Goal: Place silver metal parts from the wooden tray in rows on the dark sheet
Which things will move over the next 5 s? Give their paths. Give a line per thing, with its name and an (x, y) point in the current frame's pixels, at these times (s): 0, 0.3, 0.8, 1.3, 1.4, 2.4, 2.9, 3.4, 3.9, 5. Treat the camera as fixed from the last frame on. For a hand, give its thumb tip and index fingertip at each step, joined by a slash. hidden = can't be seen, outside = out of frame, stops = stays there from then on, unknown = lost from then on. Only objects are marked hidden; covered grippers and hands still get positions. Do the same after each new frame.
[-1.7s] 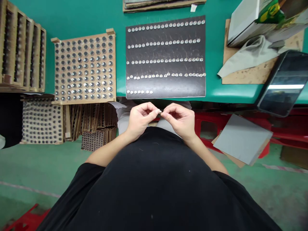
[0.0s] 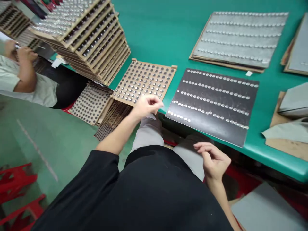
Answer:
small silver metal disc: (163, 106) (138, 77) (141, 73) (143, 75) (144, 75) (143, 75) hidden hidden hidden hidden
small silver metal disc: (189, 121) (189, 121) (189, 121) (189, 121) (189, 121) (189, 121) (189, 119) (201, 138) (199, 141) (197, 144)
left hand: (165, 106)/(160, 107) (136, 77)/(136, 78) (139, 73)/(141, 74) (142, 76)/(143, 77) (142, 77)/(143, 78) (147, 77)/(143, 74) (176, 126)/(173, 130) (206, 138)/(195, 140) (204, 141)/(194, 142) (205, 145)/(192, 144)
right hand: (201, 150)/(197, 153) (202, 148)/(198, 154) (202, 145)/(196, 157) (199, 143)/(192, 153) (199, 143)/(192, 153) (199, 140)/(191, 151) (188, 120)/(189, 122) (199, 139)/(198, 139) (198, 143)/(198, 140) (201, 143)/(198, 148)

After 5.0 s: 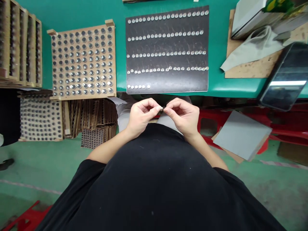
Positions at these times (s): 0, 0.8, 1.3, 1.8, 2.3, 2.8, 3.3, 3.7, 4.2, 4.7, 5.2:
small silver metal disc: (161, 110) (163, 111) (161, 110) (149, 108) (71, 64) hidden hidden hidden hidden hidden hidden
small silver metal disc: (148, 86) (148, 86) (148, 86) (148, 86) (148, 86) (148, 89) (154, 103) (160, 104) (161, 110) (160, 109) (159, 108)
left hand: (166, 108)/(158, 112) (168, 110)/(158, 114) (167, 108)/(157, 113) (150, 106)/(143, 109) (62, 54)/(63, 57) (109, 90)/(108, 90) (154, 102)/(152, 107) (165, 102)/(158, 109) (165, 108)/(158, 113) (164, 107)/(157, 112) (162, 107)/(155, 111)
right hand: (162, 108)/(166, 114) (162, 108)/(167, 114) (161, 111)/(163, 118) (171, 113)/(168, 121) (172, 103)/(171, 113) (147, 91)/(151, 91) (155, 103)/(153, 105) (163, 104)/(160, 106) (165, 103)/(167, 111) (159, 111)/(164, 115) (165, 107)/(165, 113)

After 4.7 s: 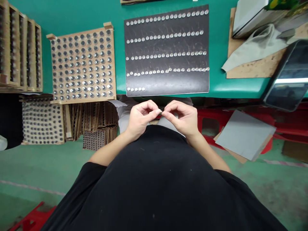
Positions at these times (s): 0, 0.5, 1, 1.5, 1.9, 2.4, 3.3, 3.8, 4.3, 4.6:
small silver metal disc: (161, 112) (159, 111) (161, 112) (159, 110) (159, 109) (72, 76) hidden hidden hidden hidden
small silver metal disc: (143, 89) (143, 89) (143, 89) (143, 89) (143, 89) (143, 89) (143, 90) (151, 107) (158, 108) (156, 107)
left hand: (165, 111)/(157, 115) (163, 110)/(156, 114) (164, 111)/(157, 116) (164, 110)/(156, 115) (161, 108)/(155, 113) (78, 78)/(72, 80) (124, 108)/(123, 110) (152, 104)/(150, 111) (160, 106)/(155, 114) (158, 106)/(154, 111)
right hand: (160, 114)/(164, 118) (165, 110)/(166, 115) (162, 108)/(165, 115) (159, 114)/(162, 119) (170, 105)/(161, 109) (173, 103)/(174, 113) (142, 90)/(145, 93) (152, 108)/(150, 108) (158, 109)/(155, 108) (161, 108)/(155, 107)

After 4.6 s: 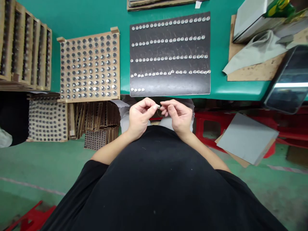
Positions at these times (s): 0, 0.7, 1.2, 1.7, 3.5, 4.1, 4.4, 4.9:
small silver metal disc: (159, 107) (161, 111) (161, 112) (162, 114) (126, 105) hidden hidden hidden
small silver metal disc: (143, 90) (143, 90) (143, 90) (143, 90) (143, 90) (143, 90) (143, 90) (142, 98)
left hand: (161, 105)/(156, 111) (164, 110)/(157, 115) (164, 112)/(158, 116) (166, 113)/(159, 118) (128, 105)/(122, 109) unknown
right hand: (164, 108)/(158, 107) (161, 112)/(163, 118) (160, 114)/(163, 119) (162, 114)/(166, 117) unknown

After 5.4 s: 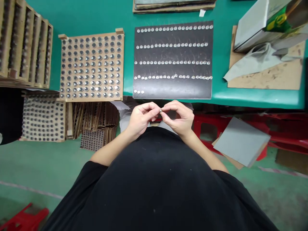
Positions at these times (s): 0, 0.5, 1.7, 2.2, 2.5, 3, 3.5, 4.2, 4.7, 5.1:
small silver metal disc: (161, 110) (160, 109) (162, 114) (163, 116) (164, 118) (161, 117) (70, 92) hidden hidden hidden
small silver metal disc: (142, 92) (142, 92) (142, 92) (142, 92) (142, 92) (142, 92) (142, 92) (142, 92) (144, 98) (157, 111)
left hand: (163, 110)/(158, 115) (163, 108)/(159, 114) (166, 113)/(160, 118) (167, 115)/(160, 119) (168, 117)/(161, 120) (166, 117)/(159, 121) (75, 93)/(73, 95) (84, 89)/(85, 95) (140, 113)/(138, 116) (160, 109)/(155, 115)
right hand: (160, 111)/(160, 113) (182, 103)/(172, 110) (161, 117)/(164, 120) (171, 112)/(166, 111) (164, 116)/(167, 118) (171, 110)/(171, 118) (171, 122)/(169, 124) (146, 106)/(153, 113) (145, 98)/(145, 101) (157, 112)/(157, 113)

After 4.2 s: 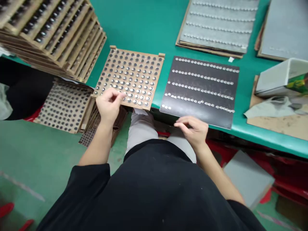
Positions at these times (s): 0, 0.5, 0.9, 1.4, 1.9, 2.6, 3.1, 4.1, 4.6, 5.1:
small silver metal disc: (169, 108) (173, 113) (188, 128) (189, 130) (188, 131) (188, 132) (188, 132) (190, 138) (132, 100) (105, 78)
left hand: (125, 92)/(123, 97) (169, 126)/(164, 128) (195, 127)/(184, 131) (195, 130)/(187, 133) (192, 131)/(184, 134) (193, 132)/(185, 134) (194, 133)/(184, 135) (195, 138)/(185, 139) (132, 102)/(131, 104) (106, 79)/(103, 79)
right hand: (176, 120)/(178, 128) (174, 113)/(174, 116) (187, 129)/(186, 130) (189, 131)/(187, 133) (193, 132)/(190, 137) (189, 134)/(189, 138) (189, 133)/(189, 138) (191, 131)/(191, 139) (187, 135)/(184, 139) (182, 127)/(179, 134)

